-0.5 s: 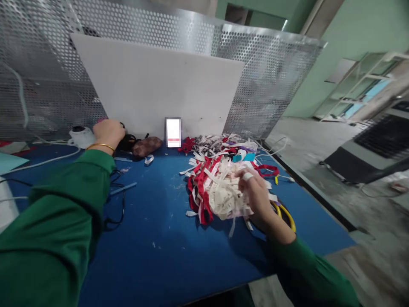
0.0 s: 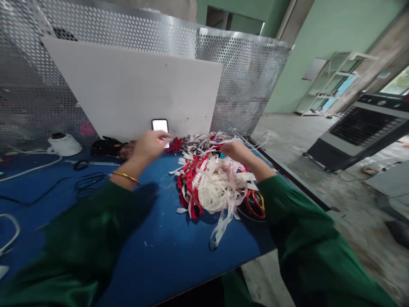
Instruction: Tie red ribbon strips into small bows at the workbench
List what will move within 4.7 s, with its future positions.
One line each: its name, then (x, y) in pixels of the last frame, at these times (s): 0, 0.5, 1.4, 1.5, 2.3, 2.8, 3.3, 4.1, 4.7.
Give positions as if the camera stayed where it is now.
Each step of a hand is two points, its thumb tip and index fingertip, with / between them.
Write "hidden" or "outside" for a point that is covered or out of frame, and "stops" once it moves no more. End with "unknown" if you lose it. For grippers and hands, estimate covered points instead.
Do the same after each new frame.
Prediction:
red ribbon strip: hidden hidden hidden hidden (206, 162) (214, 154) (207, 162) (201, 160) (203, 176)
bunch of black hair ties: hidden hidden hidden hidden hidden (221, 142) (202, 151) (195, 156) (173, 146)
left hand: (170, 141)/(169, 139) (213, 199)/(211, 195) (210, 202)/(212, 195) (211, 202)/(213, 196) (211, 202)/(215, 194) (210, 201)/(213, 194) (204, 157)/(201, 155) (198, 159)/(194, 162) (177, 144)/(174, 144)
right hand: (226, 154)/(222, 156) (223, 149)/(221, 148) (222, 156)/(220, 159) (222, 152)/(220, 155) (216, 157)/(217, 154) (221, 142)/(220, 142) (203, 153)/(204, 152) (197, 155)/(198, 157) (224, 165)/(223, 165)

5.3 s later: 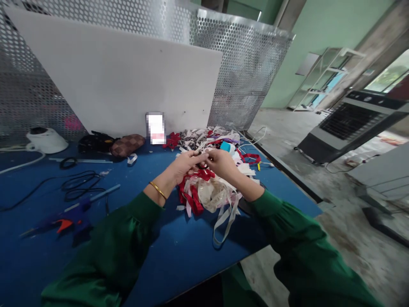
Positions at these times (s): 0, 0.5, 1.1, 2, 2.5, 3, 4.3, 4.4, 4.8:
bunch of black hair ties: (201, 161) (192, 153) (186, 147) (188, 151) (185, 153) (186, 154) (182, 150) (182, 151) (187, 154)
small teal card: (227, 147) (236, 133) (252, 144) hidden hidden hidden hidden hidden hidden
black hair tie: hidden hidden hidden (217, 130) (217, 143) hidden hidden hidden hidden
black hair tie: hidden hidden hidden hidden hidden hidden hidden (222, 140) (231, 136)
left hand: (208, 158)/(204, 159) (196, 149)/(193, 151) (187, 141)/(189, 145) (192, 145)/(191, 146) (189, 148)/(187, 149) (190, 147)/(187, 149) (186, 142)/(183, 144) (187, 142)/(184, 144) (189, 145)/(188, 148)
right hand: (204, 160)/(200, 163) (236, 133)/(237, 135) (255, 141)/(253, 144) (218, 130)/(221, 135) (221, 141)/(220, 143) (219, 135)/(219, 137) (225, 144)/(228, 144) (224, 145)/(226, 145) (233, 129)/(232, 133)

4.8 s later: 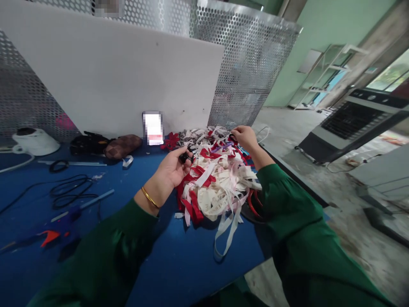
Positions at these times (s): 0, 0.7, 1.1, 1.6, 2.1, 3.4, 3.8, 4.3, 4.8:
bunch of black hair ties: (186, 157) (192, 158) (192, 153) (191, 157) (190, 155) (188, 152) (187, 150) (192, 154) (199, 154)
black hair tie: (233, 136) (240, 134) (245, 133) hidden hidden hidden hidden hidden hidden
purple pen: hidden (227, 145) (227, 145) (227, 145) (227, 145) (245, 139) (258, 129) (243, 132) (222, 129)
left hand: (189, 147)/(188, 150) (196, 153)/(195, 153) (192, 147)/(190, 150) (193, 152)/(190, 154) (192, 150)/(190, 152) (190, 147)/(187, 148) (189, 141)/(187, 144) (195, 150)/(193, 149) (210, 156)/(208, 155)
right hand: (235, 129)/(234, 133) (230, 139)/(233, 146) (245, 130)/(245, 135) (215, 142)/(212, 142) (226, 146)/(223, 145) (248, 144)/(257, 142) (262, 142)/(264, 143) (251, 152)/(248, 135) (222, 147)/(224, 146)

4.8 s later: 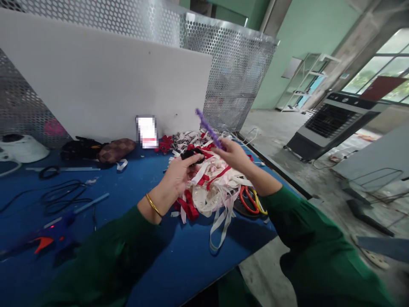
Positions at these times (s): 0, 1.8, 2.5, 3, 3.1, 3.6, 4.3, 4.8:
bunch of black hair ties: (191, 154) (181, 151) (181, 151) (179, 151) (180, 151) (183, 161) (164, 190) (170, 195)
purple pen: (210, 130) (218, 137) hidden hidden hidden hidden hidden hidden
white power bank with cable: hidden (227, 152) (234, 128) (218, 134) stops
left hand: (201, 156)/(200, 155) (180, 144)/(179, 146) (180, 145)/(180, 146) (178, 145)/(178, 147) (179, 145)/(180, 146) (182, 155)/(181, 156) (161, 185)/(165, 184) (171, 191)/(172, 188)
right hand: (213, 147)/(214, 146) (220, 152)/(226, 152) (238, 124)/(243, 122) (221, 131)/(222, 132) (220, 133)/(220, 134) (239, 166)/(234, 164) (210, 149)/(206, 141) (214, 152)/(210, 151)

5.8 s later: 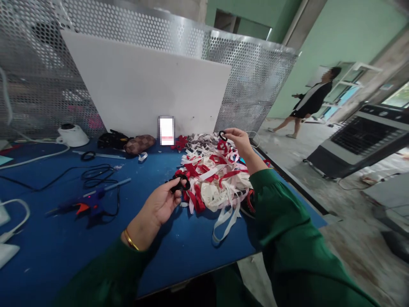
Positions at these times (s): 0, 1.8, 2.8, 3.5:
pile of white and red ribbon strips: (215, 179) (215, 179) (219, 169) (216, 168)
bunch of black hair ties: (180, 182) (118, 127) hidden hidden
left hand: (181, 181)/(182, 179) (127, 125)/(122, 123) (176, 190)/(177, 191) (182, 196)/(185, 197)
right hand: (226, 135)/(225, 132) (183, 196)/(181, 193) (231, 148)/(229, 148) (217, 175)/(219, 164)

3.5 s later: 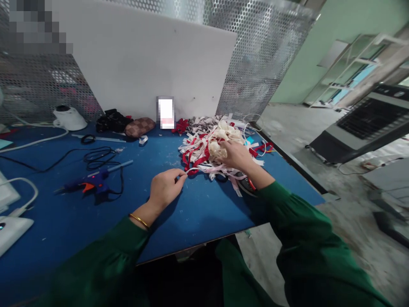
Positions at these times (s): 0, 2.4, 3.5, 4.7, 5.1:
black hair tie: (221, 177) (221, 177) (221, 177) hidden (218, 169)
left hand: (184, 175)/(187, 177) (192, 173)/(192, 168) (186, 170)/(184, 161) (193, 177)/(189, 179) (190, 177)/(187, 177)

